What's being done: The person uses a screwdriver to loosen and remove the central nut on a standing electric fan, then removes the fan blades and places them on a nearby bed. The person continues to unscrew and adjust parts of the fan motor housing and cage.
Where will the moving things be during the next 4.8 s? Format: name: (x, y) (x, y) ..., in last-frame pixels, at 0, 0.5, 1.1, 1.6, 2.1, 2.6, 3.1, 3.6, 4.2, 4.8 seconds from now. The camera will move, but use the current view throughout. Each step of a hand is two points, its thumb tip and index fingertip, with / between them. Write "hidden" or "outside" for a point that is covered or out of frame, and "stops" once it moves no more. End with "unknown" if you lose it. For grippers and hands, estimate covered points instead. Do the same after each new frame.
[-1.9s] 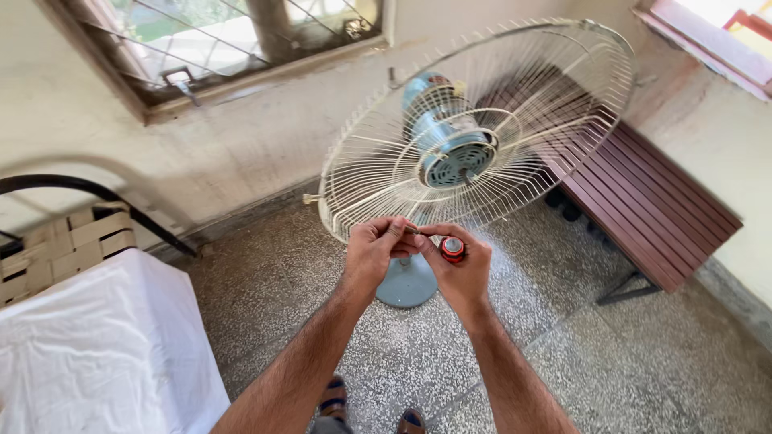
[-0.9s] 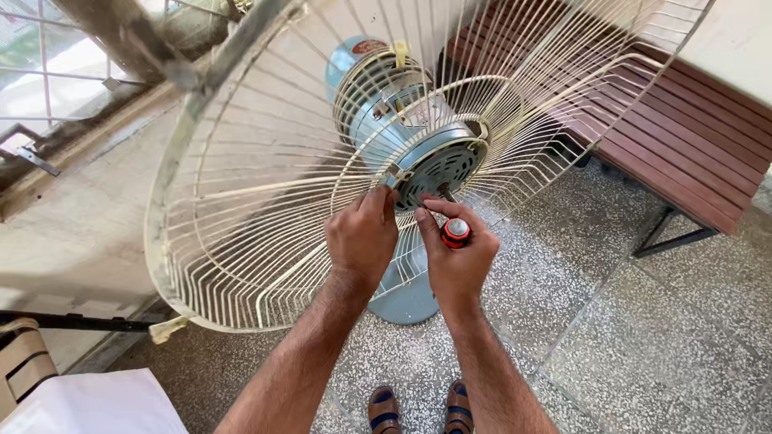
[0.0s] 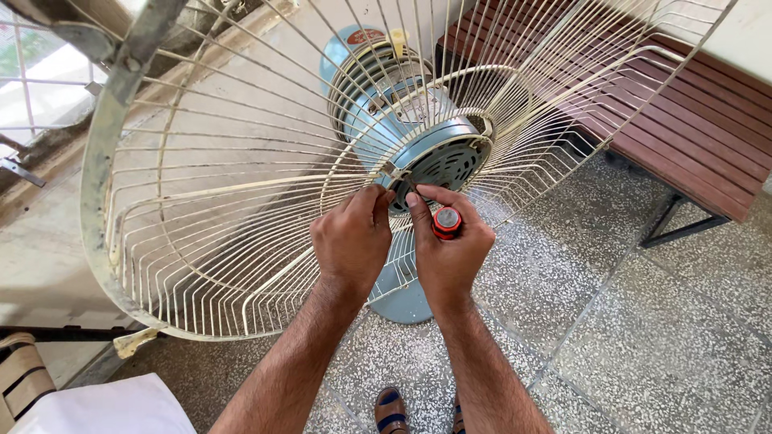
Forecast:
red and black screwdriver: (446, 223) (442, 216) (434, 208) (437, 211) (434, 209) (433, 215) (437, 216) (431, 210) (428, 211) (423, 209)
right hand: (412, 196)/(421, 191) (410, 193)/(419, 188) (403, 182)/(413, 177) (406, 185)/(416, 179) (403, 184)/(414, 183) (402, 191)/(414, 179) (404, 193)/(419, 181) (403, 184)/(413, 183) stops

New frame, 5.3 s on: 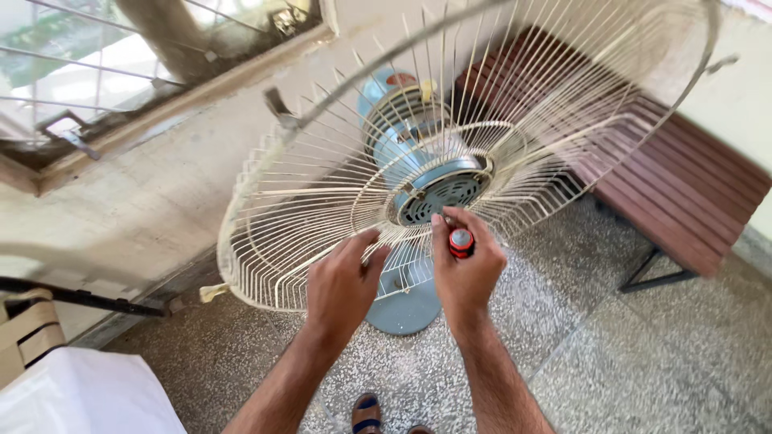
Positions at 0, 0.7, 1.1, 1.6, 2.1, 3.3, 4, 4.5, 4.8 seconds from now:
red and black screwdriver: (461, 242) outside outside outside outside outside outside (503, 392) (487, 322)
small metal screw: hidden hidden outside outside outside outside outside (468, 358) (456, 292)
left hand: (389, 250)/(376, 235) outside outside outside outside outside outside (409, 371)/(406, 355) (413, 287)/(416, 280)
right hand: (437, 215)/(448, 209) outside outside outside outside outside outside (467, 372)/(470, 363) (460, 306)/(463, 301)

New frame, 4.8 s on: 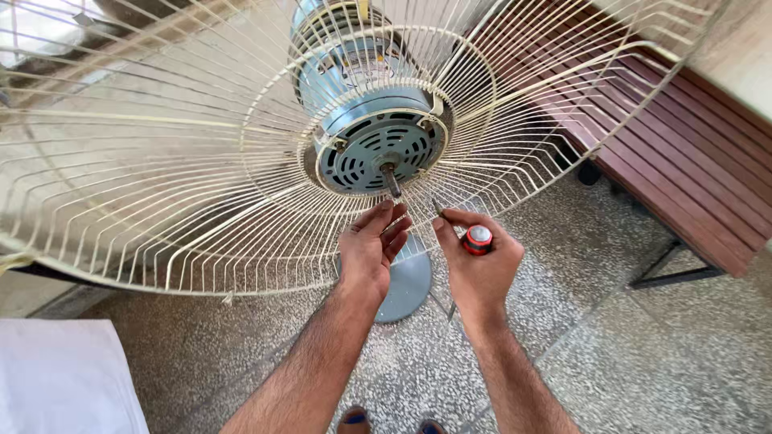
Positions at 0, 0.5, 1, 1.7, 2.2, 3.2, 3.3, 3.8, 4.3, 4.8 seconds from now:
red and black screwdriver: (476, 241) (451, 218) (451, 211) (444, 203) (440, 203) (440, 200) stops
small metal screw: (437, 207) (417, 189) (418, 184) (418, 178) stops
right hand: (440, 221)/(445, 214) (420, 198)/(425, 192) (420, 195)/(425, 189) (417, 184)/(419, 182) (418, 185)/(423, 183) (416, 184)/(420, 180) (417, 183)/(423, 181) (424, 182)/(418, 185) (421, 183)/(422, 183) (419, 176)/(421, 180)

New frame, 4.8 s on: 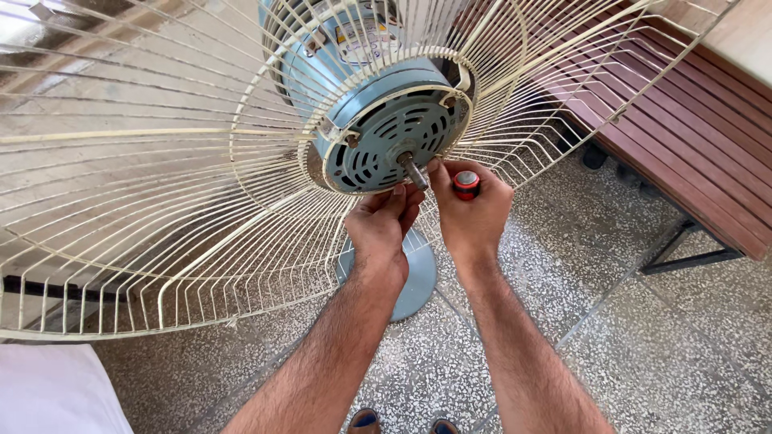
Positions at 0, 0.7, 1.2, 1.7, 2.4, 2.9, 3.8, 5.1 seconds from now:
red and black screwdriver: (466, 184) (466, 183) (474, 185) (511, 222) (509, 290) (501, 298) (503, 303) (506, 288)
small metal screw: (438, 159) (436, 161) (440, 160) (433, 161) (433, 161) (438, 177) (440, 183) (448, 174)
left hand: (400, 188)/(407, 182) (400, 187)/(406, 181) (401, 188)/(408, 183) (430, 257)/(442, 273) (446, 199)/(450, 178) (445, 199)/(446, 177) (440, 197)/(445, 181) (446, 192)/(444, 171)
right hand: (436, 161)/(438, 166) (437, 170)/(441, 165) (438, 160)/(439, 161) (568, 177)/(574, 174) (516, 333)/(532, 298) (503, 340)/(517, 305) (499, 331)/(523, 294) (520, 325)/(509, 302)

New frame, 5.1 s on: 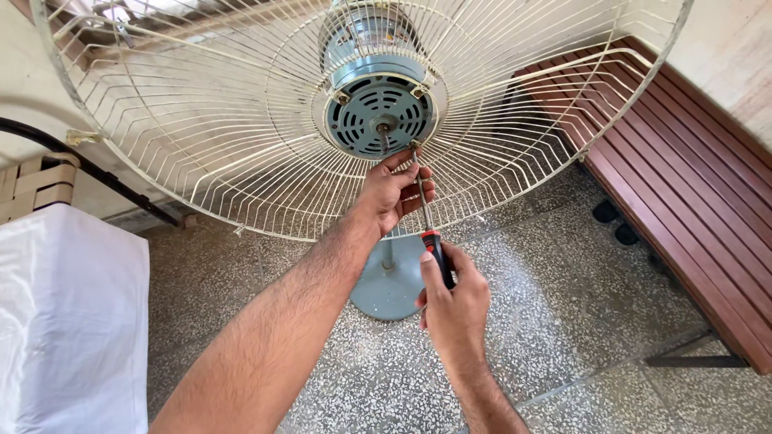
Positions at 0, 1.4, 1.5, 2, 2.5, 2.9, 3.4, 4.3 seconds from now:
red and black screwdriver: (431, 239) (434, 237) (437, 237) (439, 236) (436, 240) (440, 238) (436, 236) (358, 213)
left hand: (415, 164)/(420, 151) (420, 165)/(422, 154) (421, 164)/(422, 153) (420, 170)/(420, 153) (421, 175)/(418, 156) (424, 176)/(420, 158) (426, 176)/(425, 162) (336, 134)/(339, 112)
right hand: (429, 265)/(433, 255) (439, 254)/(436, 244) (431, 258)/(450, 250) (430, 250)/(452, 239) (427, 258)/(449, 247) (452, 250)/(441, 250) (446, 243)/(427, 242) (352, 230)/(377, 212)

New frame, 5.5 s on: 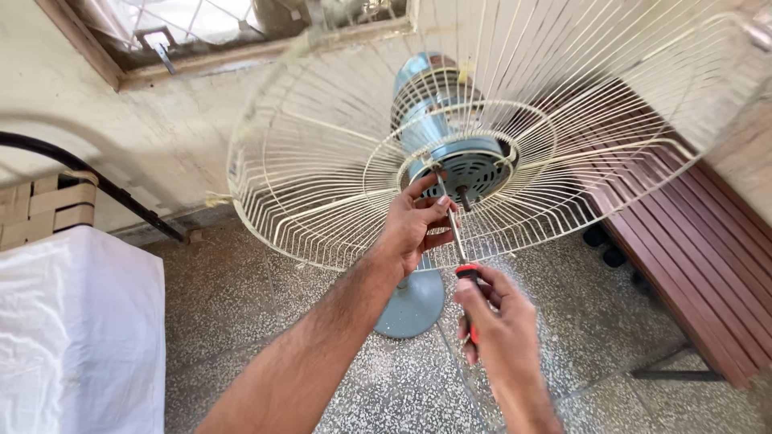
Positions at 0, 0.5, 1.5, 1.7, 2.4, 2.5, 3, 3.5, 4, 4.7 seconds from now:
red and black screwdriver: (464, 269) (469, 263) (435, 271) (429, 268) (425, 265) (430, 267) (430, 263) (428, 263) (430, 266) (771, 146)
left hand: (448, 199)/(440, 175) (448, 200)/(440, 180) (437, 195)/(445, 184) (435, 194)/(441, 184) (434, 191)/(441, 183) (434, 191)/(440, 183) (433, 188)/(437, 181) (434, 189)/(437, 183) (431, 191)/(431, 183) (452, 31)/outside
right hand: (461, 287)/(466, 270) (467, 292)/(486, 265) (438, 280)/(431, 280) (416, 289)/(446, 277) (424, 280)/(421, 276) (426, 286)/(442, 283) (414, 286)/(456, 274) (419, 286)/(442, 277) (424, 291)/(425, 286) (723, 157)/(738, 161)

